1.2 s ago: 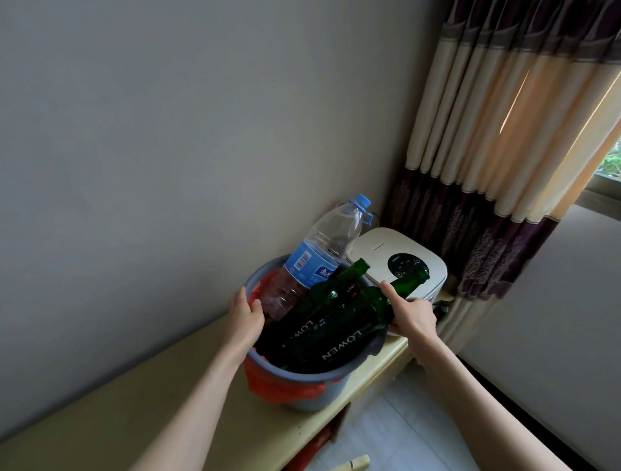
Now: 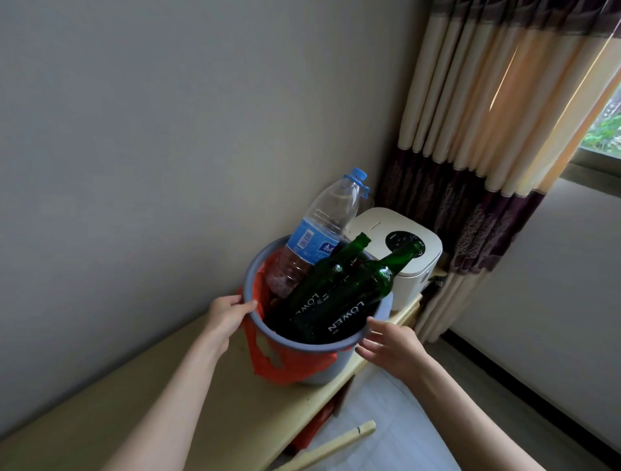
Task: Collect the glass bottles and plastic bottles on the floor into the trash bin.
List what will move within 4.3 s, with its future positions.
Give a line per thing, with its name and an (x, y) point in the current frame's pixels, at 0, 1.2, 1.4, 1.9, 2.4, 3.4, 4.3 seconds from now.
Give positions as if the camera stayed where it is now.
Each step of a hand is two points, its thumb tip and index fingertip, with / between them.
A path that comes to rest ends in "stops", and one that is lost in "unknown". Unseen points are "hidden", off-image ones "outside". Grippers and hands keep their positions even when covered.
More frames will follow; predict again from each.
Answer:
gray trash bin filled with bottles: (315, 306) (460, 365) outside hidden hidden hidden hidden
left hand: (256, 305)/(249, 303) (346, 298)/(355, 303) (458, 370)/(473, 381) outside unknown
right hand: (361, 322)/(359, 327) (526, 432)/(529, 426) outside unknown

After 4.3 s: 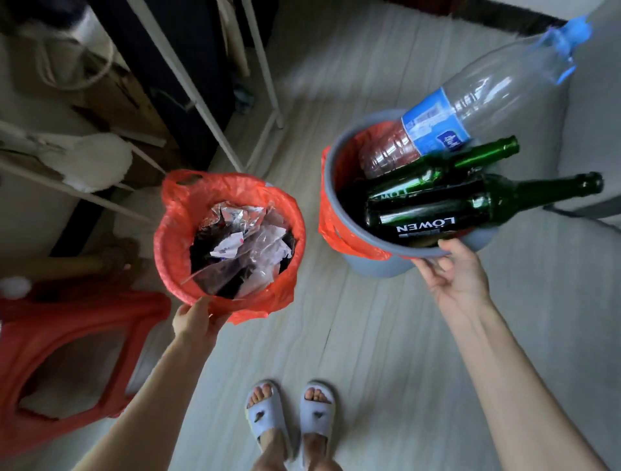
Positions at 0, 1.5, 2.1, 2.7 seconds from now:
gray trash bin filled with bottles: (408, 192) outside outside outside
red-lined trash bin with wrappers: (231, 246) outside outside (470, 10)
left hand: (217, 301)/(212, 298) outside outside outside
right hand: (435, 242)/(441, 241) outside outside outside

